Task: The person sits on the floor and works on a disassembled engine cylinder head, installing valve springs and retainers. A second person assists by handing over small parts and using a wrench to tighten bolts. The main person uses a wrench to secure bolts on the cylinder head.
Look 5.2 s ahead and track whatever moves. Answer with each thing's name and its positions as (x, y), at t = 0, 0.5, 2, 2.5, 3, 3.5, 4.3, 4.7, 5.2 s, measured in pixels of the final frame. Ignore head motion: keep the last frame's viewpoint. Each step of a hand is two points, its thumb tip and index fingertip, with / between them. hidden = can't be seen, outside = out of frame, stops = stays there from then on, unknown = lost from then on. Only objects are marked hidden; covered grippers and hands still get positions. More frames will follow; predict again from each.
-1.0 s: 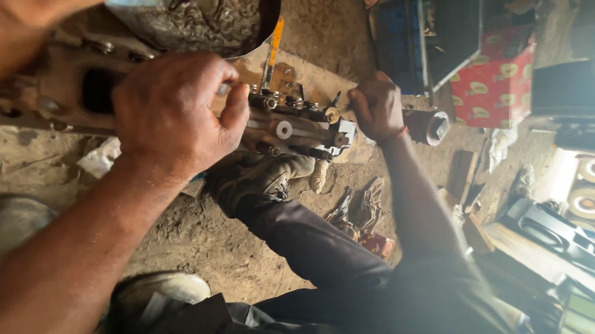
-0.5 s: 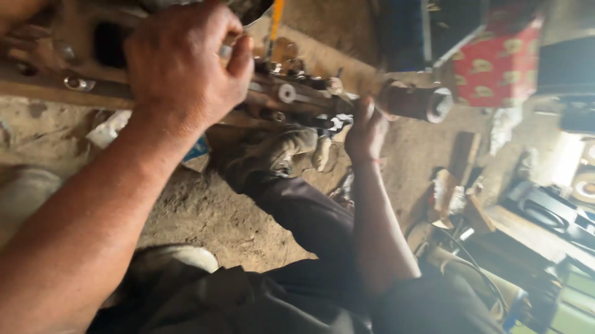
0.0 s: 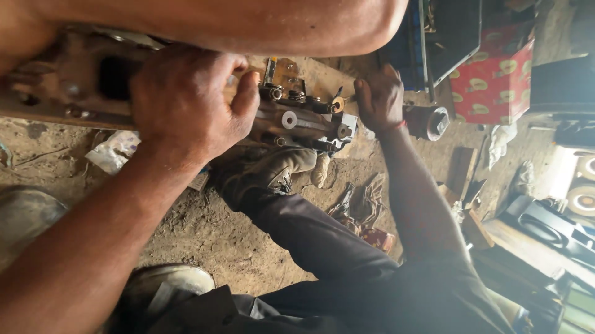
metal wrench: (350, 99) (342, 100) (302, 135) (297, 134) (309, 128) (308, 128) (305, 127) (305, 137) (295, 139)
left hand: (250, 73)/(235, 73) (245, 71)/(232, 72) (254, 55)/(247, 52) (252, 50)/(246, 54) (253, 50)/(247, 58) (252, 60)/(245, 58) (255, 51)/(249, 55) stops
right hand: (358, 81)/(362, 94) (349, 81)/(353, 94) (309, 140)/(303, 150) (304, 141)/(300, 149) (316, 127)/(320, 128) (243, 178)/(231, 163) (297, 150)/(303, 137) (304, 134)/(297, 145) (296, 132)/(289, 146)

